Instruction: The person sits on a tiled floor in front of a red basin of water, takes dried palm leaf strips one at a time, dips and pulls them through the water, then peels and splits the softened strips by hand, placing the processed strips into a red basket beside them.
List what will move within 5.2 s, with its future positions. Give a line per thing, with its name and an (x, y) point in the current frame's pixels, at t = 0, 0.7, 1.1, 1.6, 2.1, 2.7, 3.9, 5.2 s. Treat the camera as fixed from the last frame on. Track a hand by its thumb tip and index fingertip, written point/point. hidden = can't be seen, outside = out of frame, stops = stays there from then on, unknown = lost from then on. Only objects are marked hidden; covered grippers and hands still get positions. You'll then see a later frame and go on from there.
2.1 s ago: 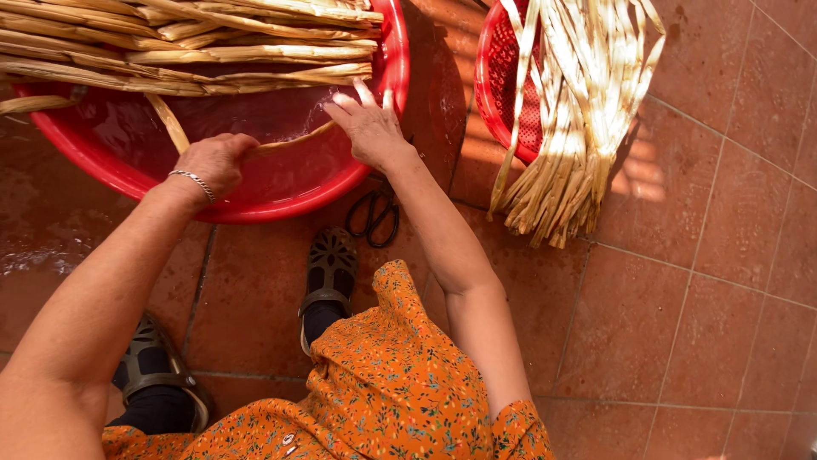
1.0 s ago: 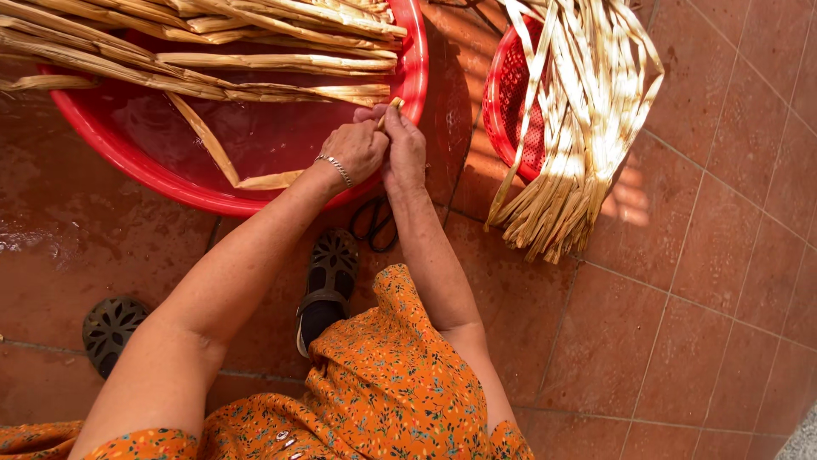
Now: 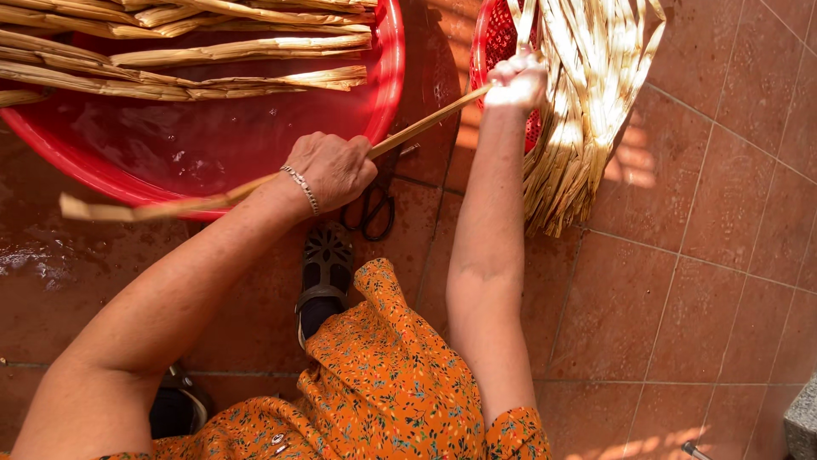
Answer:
dried palm leaf strip: (268, 183) (328, 195) (280, 129) (233, 156) (257, 124) (247, 123) (264, 166) (244, 109)
dried palm leaf strip: (160, 91) (160, 91) (160, 91) (160, 91) (160, 91) (160, 91) (177, 140) (301, 183)
dried palm leaf strip: hidden hidden hidden hidden hidden hidden (159, 112) (155, 82)
left hand: (366, 159)/(352, 162) (312, 203)/(298, 202) (257, 135)/(263, 130) (279, 141)/(280, 139) (240, 136)/(240, 139) (151, 140)/(151, 140) (284, 116)/(284, 116) (298, 183)/(289, 193)
right hand: (533, 50)/(528, 40) (575, 62)/(575, 68) (488, 23)/(483, 12) (319, 131)/(316, 134) (423, 65)/(420, 65) (336, 111)/(326, 118) (360, 76)/(343, 75) (550, 101)/(547, 97)

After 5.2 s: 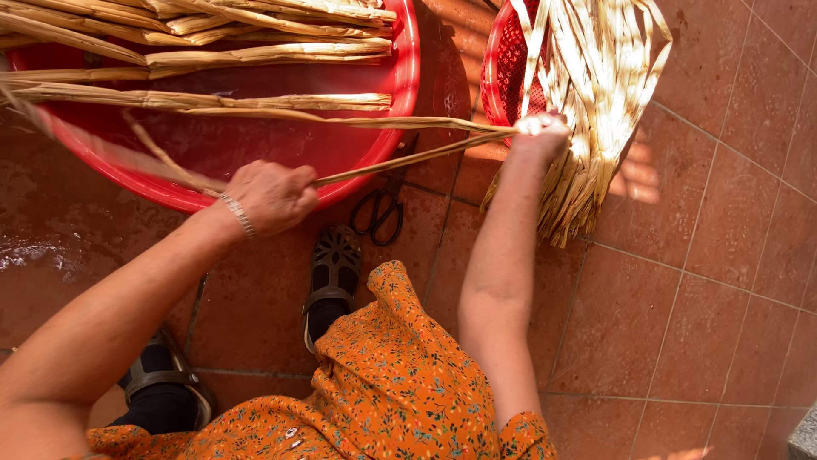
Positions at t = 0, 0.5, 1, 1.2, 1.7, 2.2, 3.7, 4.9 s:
dried palm leaf strip: (255, 112) (282, 94) (305, 140) (250, 122) (192, 127) (204, 131) (225, 123) (262, 121)
dried palm leaf strip: (313, 184) (283, 144) (306, 136) (253, 123) (241, 183) (250, 188) (245, 154) (256, 124)
dried palm leaf strip: (179, 100) (179, 100) (179, 100) (179, 100) (180, 83) (172, 160) (227, 177) (283, 207)
left hand: (306, 187)/(297, 196) (199, 162)/(199, 130) (276, 150)/(285, 135) (204, 137)/(200, 136) (286, 112)/(276, 83) (286, 143)/(294, 146) (371, 167)/(360, 168) (269, 222)/(252, 219)
right hand: (558, 116)/(555, 111) (615, 111)/(621, 116) (562, 77)/(566, 59) (398, 89)/(397, 82) (346, 109)/(341, 104) (366, 94)/(357, 98) (460, 73)/(456, 83) (545, 105)/(537, 99)

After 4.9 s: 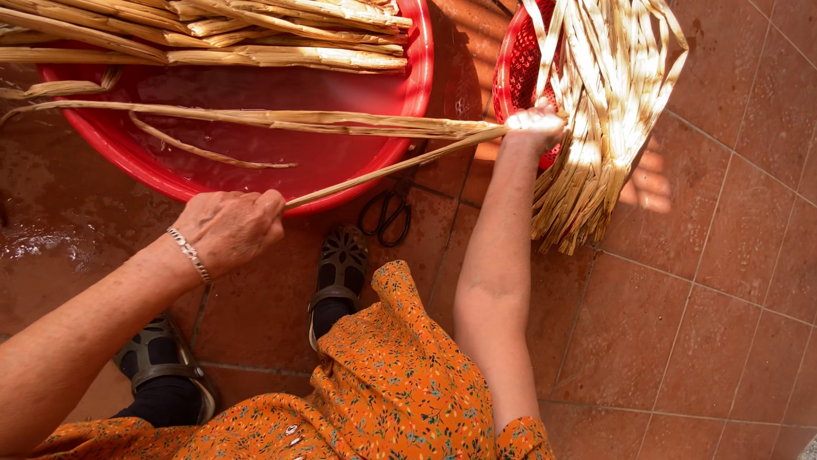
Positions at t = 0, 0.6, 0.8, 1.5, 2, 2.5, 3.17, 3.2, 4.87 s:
dried palm leaf strip: (274, 119) (300, 102) (305, 89) (362, 99) (304, 103) (311, 102) (356, 87) (359, 88) (573, 83)
dried palm leaf strip: (268, 121) (294, 105) (299, 101) (364, 124) (311, 105) (313, 126) (352, 125) (354, 120) (576, 92)
dried palm leaf strip: (291, 203) (256, 188) (286, 163) (398, 52) (332, 88) (328, 71) (363, 91) (365, 90) (581, 92)
left hand: (277, 218)/(261, 214) (152, 213)/(143, 203) (116, 186)/(108, 179) (284, 143)/(296, 131) (197, 122)/(192, 107) (229, 130)/(219, 124) (262, 171)/(252, 163) (262, 168)/(249, 158) outside
right hand: (556, 109)/(549, 103) (618, 135)/(634, 139) (633, 151)/(661, 174) (675, 124)/(658, 116) (619, 108)/(603, 97) (618, 94)/(613, 80) (642, 90)/(636, 90) (637, 86)/(628, 87) (603, 196)/(599, 184)

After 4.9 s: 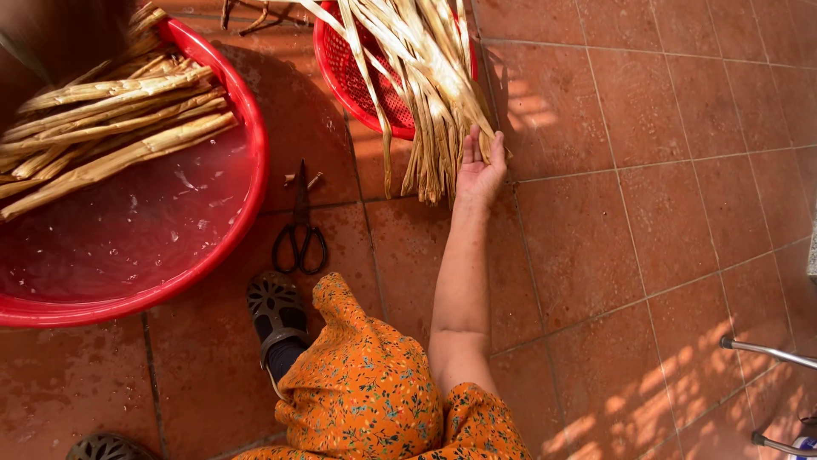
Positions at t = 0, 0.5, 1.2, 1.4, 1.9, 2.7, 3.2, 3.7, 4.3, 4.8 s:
thick dried palm leaf strip: (96, 172) (96, 172) (28, 248) (27, 262) outside (15, 277) (39, 298) (48, 304) (86, 311) (55, 305)
dried palm leaf strip: hidden hidden (61, 240) (60, 244) (81, 214) stops
left hand: (167, 21)/(160, 26) (131, 256)/(135, 242) (166, 218)/(160, 216) (160, 227)/(152, 217) (147, 225)/(153, 225) (187, 232)/(184, 231) (195, 223)/(181, 217) (233, 239)/(227, 239) (252, 232)/(243, 216) (227, 229)/(212, 220)
right hand: (503, 134)/(496, 127) (498, 153)/(516, 154) (260, 175)/(230, 145) (261, 188)/(225, 167) (243, 210)/(243, 213) (250, 211)/(248, 219) (244, 225)/(238, 214) (250, 220)/(247, 218) (250, 219)/(263, 222) (253, 199)/(247, 199)

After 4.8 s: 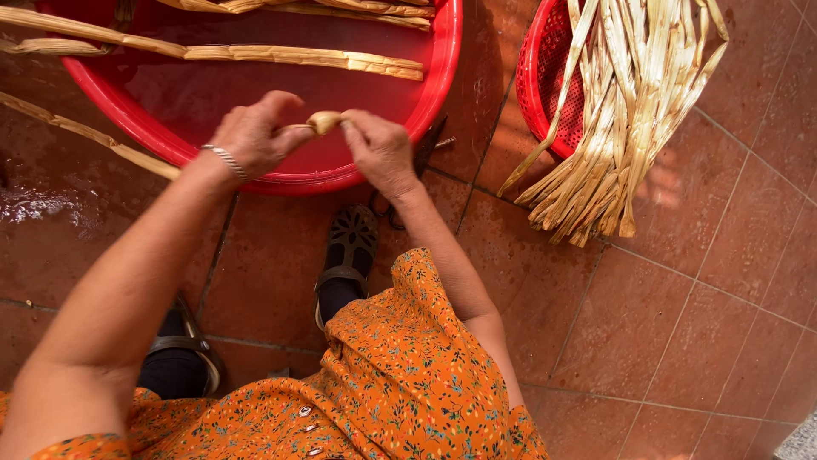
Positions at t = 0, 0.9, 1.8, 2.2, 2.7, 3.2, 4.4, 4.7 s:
thick dried palm leaf strip: (140, 158) (141, 132) (139, 189) (214, 204) (261, 184) (284, 166) (249, 130) (225, 130)
left hand: (306, 134)/(296, 117) (260, 98)/(256, 99) (287, 158)/(287, 159) (302, 153)/(294, 150) (312, 175)/(315, 139) (320, 156)/(319, 139) (247, 133)/(254, 114) (263, 132)/(255, 127)
right hand: (346, 119)/(340, 116) (327, 147)/(323, 140) (330, 144)/(326, 139) (327, 147)/(325, 142) (326, 149)/(327, 151) (327, 146)/(331, 155) (329, 143)/(323, 131) (337, 141)/(330, 144)

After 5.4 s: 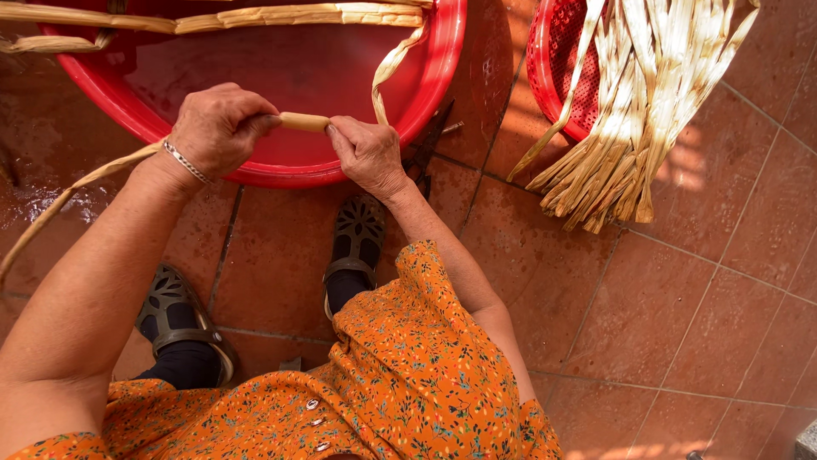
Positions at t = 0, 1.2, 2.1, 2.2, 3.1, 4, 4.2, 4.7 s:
thick dried palm leaf strip: (230, 125) (274, 151) (281, 102) (284, 99) (296, 138) (314, 138) (313, 136) (255, 89)
left hand: (277, 119)/(273, 114) (323, 128)/(316, 127) (264, 93)/(262, 92) (263, 86)/(265, 87) (275, 139)/(272, 141) (314, 141)/(314, 129) (313, 130)/(309, 130) (207, 80)/(206, 68)
right hand: (330, 127)/(329, 125) (331, 130)/(331, 133) (329, 125)/(323, 110) (329, 126)/(326, 117) (315, 137)/(323, 145) (322, 136)/(328, 142) (321, 134)/(330, 143) (363, 103)/(354, 73)

